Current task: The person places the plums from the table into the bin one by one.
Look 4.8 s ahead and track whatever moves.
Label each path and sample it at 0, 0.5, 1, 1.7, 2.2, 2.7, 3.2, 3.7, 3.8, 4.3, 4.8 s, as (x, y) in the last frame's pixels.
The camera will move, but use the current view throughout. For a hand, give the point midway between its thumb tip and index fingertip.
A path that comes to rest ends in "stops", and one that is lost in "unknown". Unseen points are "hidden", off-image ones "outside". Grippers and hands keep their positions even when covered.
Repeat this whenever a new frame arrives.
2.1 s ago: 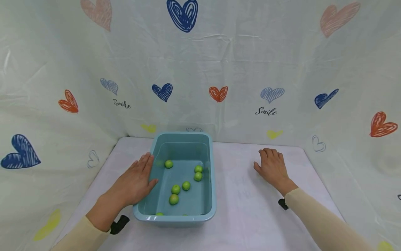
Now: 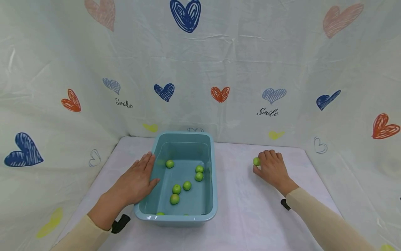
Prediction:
green plum: (257, 162) (245, 158) (231, 154) (205, 154) (188, 168) (178, 185) (181, 189) (181, 191) (198, 203) stops
right hand: (259, 164) (246, 160) (233, 156) (206, 154) (189, 168) (181, 186) (180, 190) (181, 190) (181, 190) (181, 177) (195, 166)

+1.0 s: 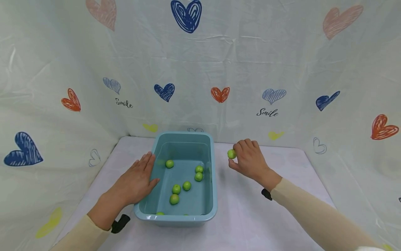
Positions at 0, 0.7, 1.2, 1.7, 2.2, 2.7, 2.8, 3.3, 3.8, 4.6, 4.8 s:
green plum: (170, 164) (170, 164) (170, 164) (170, 164) (170, 164) (170, 164) (170, 164) (170, 164) (170, 164) (184, 164) (189, 164)
green plum: (232, 154) (206, 153) (189, 168) (180, 185) (182, 188) (182, 190) (200, 202) (200, 202) (200, 202) (224, 207) (229, 206)
light blue plastic bin: (180, 178) (180, 178) (180, 178) (180, 178) (180, 178) (180, 178) (180, 178) (180, 178) (180, 178) (199, 177) (205, 177)
right hand: (233, 156) (206, 154) (189, 168) (181, 186) (180, 190) (181, 190) (181, 190) (181, 177) (195, 166) (222, 163) (228, 163)

